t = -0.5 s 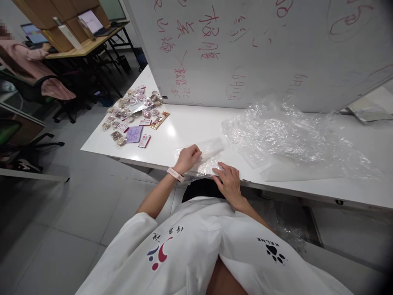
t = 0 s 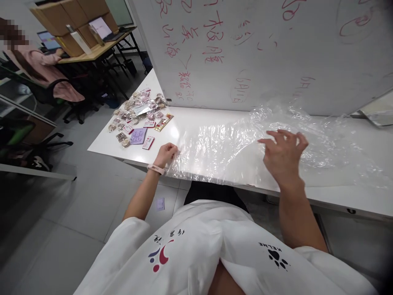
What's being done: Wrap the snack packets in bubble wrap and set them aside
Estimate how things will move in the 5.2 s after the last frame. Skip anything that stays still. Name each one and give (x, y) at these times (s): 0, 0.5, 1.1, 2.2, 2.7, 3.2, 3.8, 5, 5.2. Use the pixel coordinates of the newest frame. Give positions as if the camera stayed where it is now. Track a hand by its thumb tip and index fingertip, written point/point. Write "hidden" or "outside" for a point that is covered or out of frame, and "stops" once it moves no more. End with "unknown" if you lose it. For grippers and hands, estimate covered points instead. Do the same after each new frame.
clear bubble wrap sheet: (215, 150) (208, 158) (206, 157) (211, 156) (212, 156) (213, 152) (212, 151) (205, 150) (202, 154)
red and white snack packet: (148, 143) (151, 141) (149, 122) (208, 159) (208, 159) (208, 159) (211, 157) (206, 152) (203, 156)
left hand: (179, 147)/(176, 150) (153, 141)/(148, 138) (150, 129)/(152, 124) (193, 177)/(198, 171) (188, 168)/(189, 169) (192, 153)/(193, 153) (209, 165)/(213, 156) (183, 145)/(175, 150) (178, 140)/(173, 146)
right hand: (267, 144)/(257, 144) (204, 160)/(202, 153) (204, 160)/(203, 153) (221, 183)/(218, 177) (242, 175)/(237, 176) (242, 156)/(244, 161) (232, 155)/(230, 150) (213, 150)/(208, 150) (204, 157)/(202, 155)

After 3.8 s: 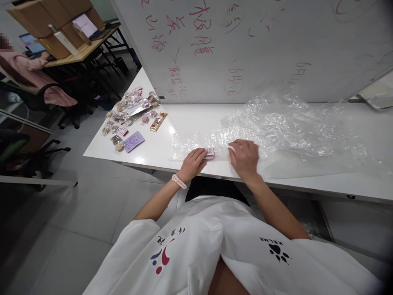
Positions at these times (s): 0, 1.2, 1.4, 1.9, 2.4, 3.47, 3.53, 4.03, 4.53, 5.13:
clear bubble wrap sheet: (209, 147) (202, 147) (199, 151) (199, 152) (200, 154) (201, 151) (202, 151) (215, 154) (200, 153) (201, 154)
red and white snack packet: (208, 153) (203, 149) (199, 153) (198, 154) (199, 158) (199, 151) (201, 152) (202, 155) stops
left hand: (206, 162)/(210, 153) (178, 144)/(171, 149) (173, 139)/(168, 145) (186, 160)/(185, 160) (186, 151)/(181, 151) (202, 158)/(200, 152) (205, 159)/(204, 152) (212, 165)/(213, 154) (205, 163)/(207, 165) (198, 166)/(202, 154)
right hand: (228, 149)/(226, 145) (209, 146)/(205, 147) (201, 154)/(198, 152) (200, 159)/(197, 156) (201, 161)/(198, 159) unknown

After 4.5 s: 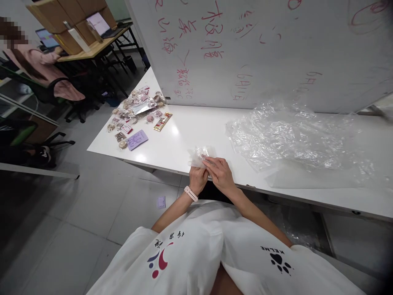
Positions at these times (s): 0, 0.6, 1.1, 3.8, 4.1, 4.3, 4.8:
clear bubble wrap sheet: (203, 157) (203, 157) (204, 155) hidden (378, 107) stops
red and white snack packet: (203, 158) (203, 159) (204, 155) hidden (378, 107) stops
left hand: (207, 167)/(209, 169) (200, 169)/(205, 158) (200, 155)/(197, 157) (214, 156)/(216, 152) (213, 156)/(215, 153) (216, 155)/(216, 151) (232, 132)/(226, 124)
right hand: (209, 168)/(201, 162) (208, 172)/(202, 160) (208, 155)/(206, 149) unknown

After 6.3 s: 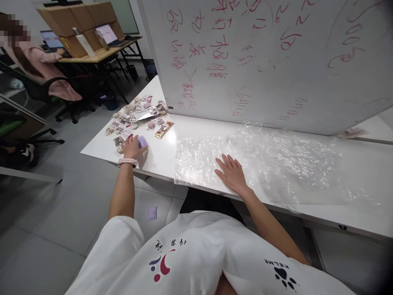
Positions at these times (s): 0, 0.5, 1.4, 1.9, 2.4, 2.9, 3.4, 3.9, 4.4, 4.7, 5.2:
purple snack packet: (141, 143) (135, 122) (139, 110) (185, 130) (204, 165) (205, 166) (206, 162) (207, 164) (209, 166) (211, 163) (207, 162)
silver foil packet: (145, 115) (145, 115) (148, 107) (190, 130) (198, 164) (199, 167) (201, 167) hidden hidden hidden hidden
clear bubble wrap sheet: (209, 162) (207, 164) (207, 165) (209, 164) (211, 160) (211, 160) (210, 160) (210, 158) (214, 158) (216, 159) (210, 157)
left hand: (146, 148)/(138, 136) (133, 126)/(134, 118) (137, 109)/(138, 111) (174, 135)/(179, 126) (207, 178)/(208, 165) (203, 184)/(205, 182) (199, 183)/(200, 181) (200, 167)/(201, 169) (199, 164)/(203, 161) (201, 159)/(200, 162) (201, 158)/(199, 162)
right hand: (217, 171)/(217, 160) (217, 171)/(216, 160) (217, 171)/(216, 160) (217, 170)/(216, 160) (214, 168)/(209, 160) (209, 174)/(204, 160) (212, 170)/(204, 158) (211, 170)/(204, 162) (218, 185)/(213, 173) (243, 169)/(241, 173) (215, 167)/(207, 161)

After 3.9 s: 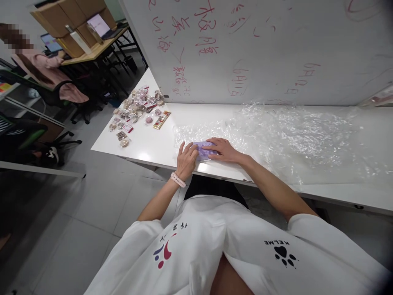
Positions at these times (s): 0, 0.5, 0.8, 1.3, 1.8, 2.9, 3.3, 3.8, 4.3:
purple snack packet: (204, 151) (206, 152) (208, 149) (204, 149) (206, 154) (218, 152) (222, 154) (224, 154) (221, 152)
clear bubble wrap sheet: (208, 144) (210, 144) (213, 144) (207, 143) (208, 146) (213, 148) (213, 145) (217, 146) (215, 143)
left hand: (196, 153)/(198, 156) (196, 151)/(200, 148) (197, 145)/(197, 149) (197, 145)/(196, 149) (195, 152)/(194, 146) (222, 172)/(223, 171) (217, 154)/(220, 151) (216, 152)/(217, 154) (216, 146)/(215, 149)
right hand: (208, 156)/(202, 149) (214, 170)/(210, 158) (238, 152)/(238, 156) (212, 152)/(205, 148) (215, 164)/(217, 147) (223, 155)/(219, 147) (230, 157)/(223, 152) (253, 162)/(249, 167) (227, 155)/(221, 152)

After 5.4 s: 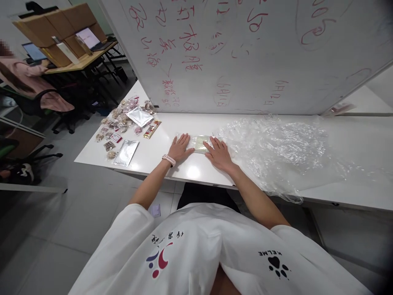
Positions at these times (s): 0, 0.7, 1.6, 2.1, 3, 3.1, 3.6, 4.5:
purple snack packet: (202, 144) (204, 144) (216, 144) (216, 145) (214, 143) (230, 131) outside (360, 94)
clear bubble wrap sheet: (202, 143) (202, 142) (220, 144) (218, 144) (214, 143) (230, 131) outside (360, 94)
left hand: (193, 148)/(190, 136) (197, 136)/(198, 131) (218, 157)/(210, 136) (212, 151)/(212, 138) (213, 145)/(217, 139) (213, 135)/(211, 118) (196, 159)/(193, 150) (197, 158)/(193, 151)
right hand: (206, 153)/(203, 142) (208, 153)/(204, 144) (228, 144)/(233, 149) (218, 144)/(223, 135) (218, 146)/(214, 144) (242, 136)/(243, 133) outside (372, 85)/outside

